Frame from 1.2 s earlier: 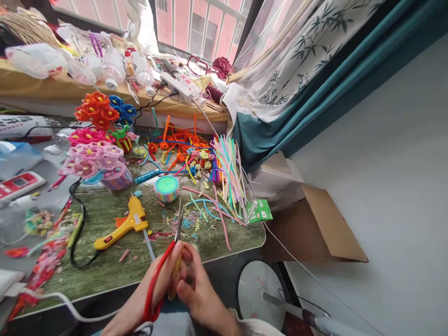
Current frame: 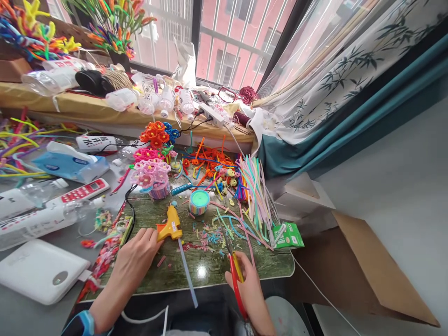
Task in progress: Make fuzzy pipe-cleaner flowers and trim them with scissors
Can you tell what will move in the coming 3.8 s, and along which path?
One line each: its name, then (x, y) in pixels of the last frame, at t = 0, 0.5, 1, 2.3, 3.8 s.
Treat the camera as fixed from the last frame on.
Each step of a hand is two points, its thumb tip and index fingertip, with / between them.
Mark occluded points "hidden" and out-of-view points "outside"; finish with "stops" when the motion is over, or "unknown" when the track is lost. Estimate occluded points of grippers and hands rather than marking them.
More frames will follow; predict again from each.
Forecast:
red and yellow scissors: (233, 260) (234, 255) (238, 253) (271, 224) (299, 153)
yellow hot glue gun: (171, 227) (179, 215) (160, 223) (253, 196) (289, 122)
left hand: (163, 245)/(160, 235) (170, 229)/(164, 232) (158, 233)/(154, 240) (186, 254)/(196, 251) unknown
right hand: (223, 271)/(229, 258) (221, 261)/(227, 256) (226, 259)/(227, 258) (236, 210)/(240, 208) (265, 133)/(274, 133)

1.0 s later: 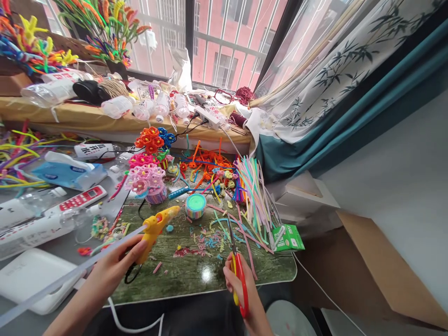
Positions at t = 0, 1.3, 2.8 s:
red and yellow scissors: (235, 259) (262, 228) (288, 155)
yellow hot glue gun: (153, 230) (245, 200) (278, 122)
left hand: (150, 240)/(149, 247) (179, 261)/(190, 258) unknown
right hand: (222, 265)/(225, 263) (226, 215)/(232, 212) (252, 135)/(262, 135)

